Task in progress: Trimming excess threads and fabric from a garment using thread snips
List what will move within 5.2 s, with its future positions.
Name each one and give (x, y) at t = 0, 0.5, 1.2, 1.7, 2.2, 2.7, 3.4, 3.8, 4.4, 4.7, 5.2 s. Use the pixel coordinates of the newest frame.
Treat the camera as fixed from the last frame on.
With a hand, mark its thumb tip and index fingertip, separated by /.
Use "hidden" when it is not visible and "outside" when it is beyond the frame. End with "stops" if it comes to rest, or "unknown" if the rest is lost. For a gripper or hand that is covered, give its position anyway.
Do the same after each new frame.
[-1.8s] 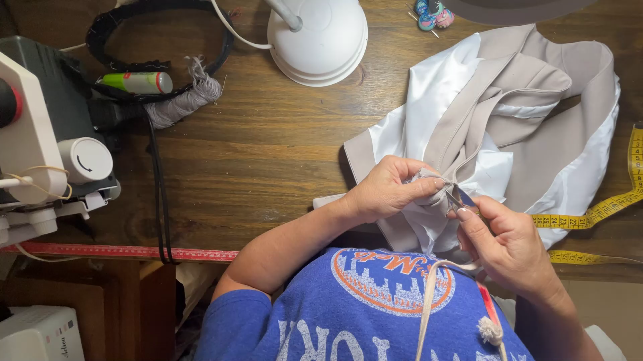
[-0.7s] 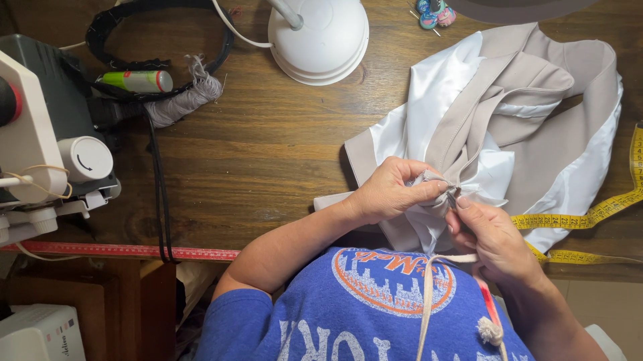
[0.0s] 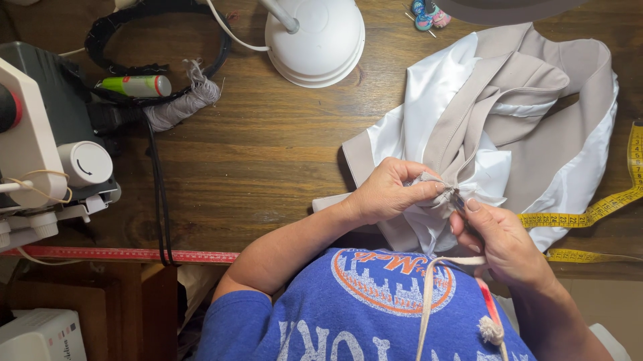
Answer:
yellow-green thread snips: (463, 210) (460, 209) (470, 216) (469, 212) (471, 200) (467, 217) (469, 213) (470, 211) (470, 214) (462, 204) (476, 223)
left hand: (442, 187)/(447, 191) (443, 188)/(448, 191) (446, 204)/(458, 196) (439, 187)/(440, 204) (438, 182)/(420, 203) (440, 174)/(441, 200) (440, 174)/(450, 193) (443, 192)/(452, 190) (446, 197)/(445, 197) (445, 199)/(445, 198) (446, 201)/(455, 195)
right hand: (469, 200)/(455, 230) (466, 199)/(453, 230) (446, 205)/(460, 192) (451, 203)/(455, 193) (454, 192)/(457, 192) (459, 231)/(465, 208) (459, 220)/(474, 207) (459, 213)/(474, 210) (457, 210)/(473, 211) (464, 211)/(464, 223) (463, 216)/(472, 219)

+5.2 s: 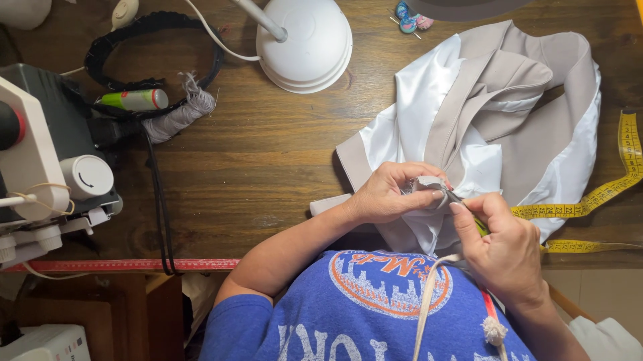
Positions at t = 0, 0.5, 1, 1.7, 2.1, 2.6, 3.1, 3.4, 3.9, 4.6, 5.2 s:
yellow-green thread snips: (470, 216) (468, 213) (460, 205) (461, 206) (460, 206) (470, 220) (469, 213) (459, 203) (476, 203) (457, 202) (469, 201)
left hand: (439, 195)/(448, 189) (439, 193)/(449, 190) (441, 193)/(451, 189) (441, 196)/(448, 190) (441, 200)/(449, 193) (443, 204)/(452, 198) (444, 207)/(456, 198) (444, 208)/(451, 201) (443, 199)/(450, 196) stops
right hand: (457, 210)/(467, 212) (453, 207)/(464, 213) (456, 209)/(462, 214) (457, 207)/(464, 223) (456, 207)/(460, 224) (456, 225)/(464, 225) (448, 210)/(460, 197) (454, 206)/(457, 196) (454, 203)/(462, 199) (452, 207)/(455, 199) (467, 204)/(468, 191)

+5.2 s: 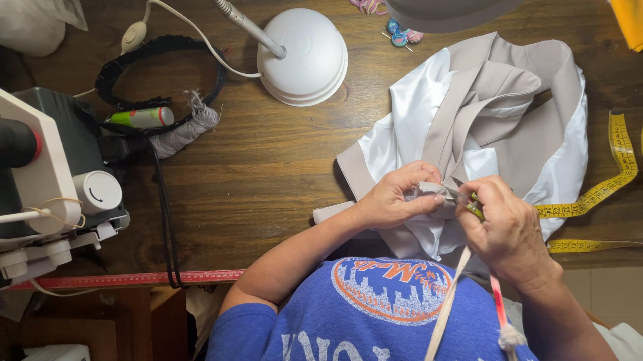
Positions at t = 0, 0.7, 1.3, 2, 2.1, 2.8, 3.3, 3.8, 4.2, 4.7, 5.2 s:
yellow-green thread snips: (466, 203) (464, 203) (459, 238) (460, 217) (459, 217) (459, 216) (461, 215) stops
left hand: (440, 201)/(441, 195) (436, 194)/(442, 192) (434, 193)/(441, 195) (440, 192)/(444, 205) (438, 192)/(445, 200) (439, 194)/(444, 204) (439, 192)/(445, 207) (440, 194)/(437, 212) (441, 206)/(446, 205) stops
right hand: (464, 206)/(465, 193) (453, 195)/(455, 189) (465, 224)/(433, 233) (455, 221)/(466, 213) (455, 225)/(466, 214) (457, 222)/(466, 214) (458, 220)/(464, 215) (459, 220)/(464, 217) (460, 220)/(465, 222) (460, 219)/(466, 215) (456, 216)/(468, 216)

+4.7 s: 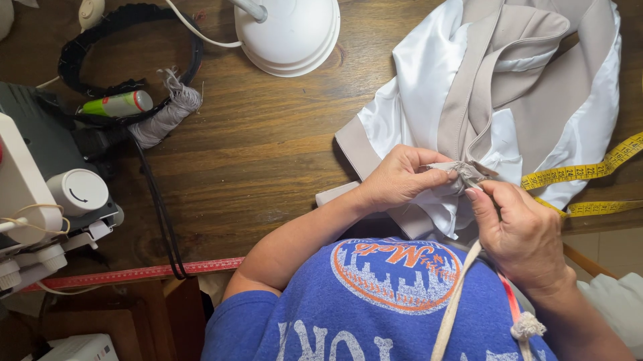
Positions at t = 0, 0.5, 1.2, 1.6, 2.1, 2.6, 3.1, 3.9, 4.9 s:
yellow-green thread snips: (480, 188) (481, 189) (481, 191) (480, 188) (480, 187) (482, 193) (494, 174) (492, 177) (486, 173)
left hand: (453, 176)/(464, 173) (453, 176)/(462, 172) (453, 177)/(463, 175) (455, 176)/(464, 174) (454, 178)/(464, 176) (454, 177)/(464, 174) (453, 175)/(460, 177) (450, 168)/(458, 175) (458, 186)/(448, 181)
right hand: (475, 193)/(482, 187) (471, 189)/(484, 188) (470, 188)/(483, 190) (471, 190)/(479, 193) (470, 188)/(477, 192) (475, 182)/(475, 165) (472, 170)/(474, 173) (466, 173)/(470, 174) (460, 172)/(468, 175)

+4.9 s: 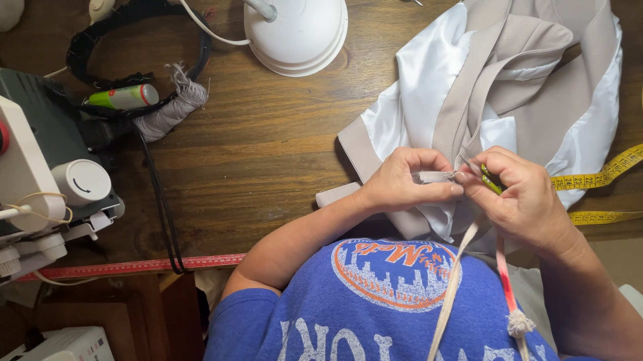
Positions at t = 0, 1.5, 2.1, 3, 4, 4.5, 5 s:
yellow-green thread snips: (486, 178) (494, 202) (482, 172) (493, 174) (481, 187) stops
left hand: (458, 189)/(448, 184) (454, 177)/(458, 175) (448, 177)/(455, 172) (446, 177)/(453, 168) (451, 185)/(459, 169) (452, 185)/(458, 145) (452, 179)/(446, 133)
right hand: (461, 177)/(468, 179) (469, 195)/(482, 171) (465, 175)/(464, 170) (474, 170)/(467, 158) (489, 190)/(484, 223) (487, 190)/(488, 214) (481, 195)/(487, 207)

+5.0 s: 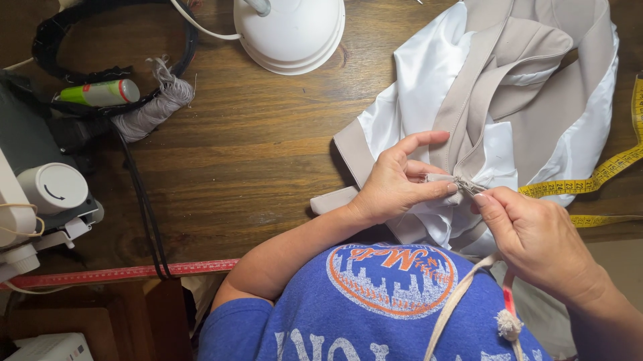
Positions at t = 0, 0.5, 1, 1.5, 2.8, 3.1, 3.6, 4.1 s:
yellow-green thread snips: (478, 192) (472, 195) (471, 209) (472, 217) (494, 182) (489, 178) (486, 170) (486, 166)
left hand: (454, 188)/(447, 139) (455, 184)/(438, 148) (455, 186)/(439, 156) (451, 184)/(440, 156) (453, 185)/(428, 163) (452, 186)/(428, 158) (453, 191)/(435, 158) (454, 192)/(448, 171)
right hand: (481, 203)/(485, 214) (474, 205)/(476, 203) (475, 217)/(469, 209) (472, 199)/(468, 211) (471, 186)/(468, 185) (462, 187)/(459, 184) (459, 182)/(456, 187) (461, 176)/(460, 183)

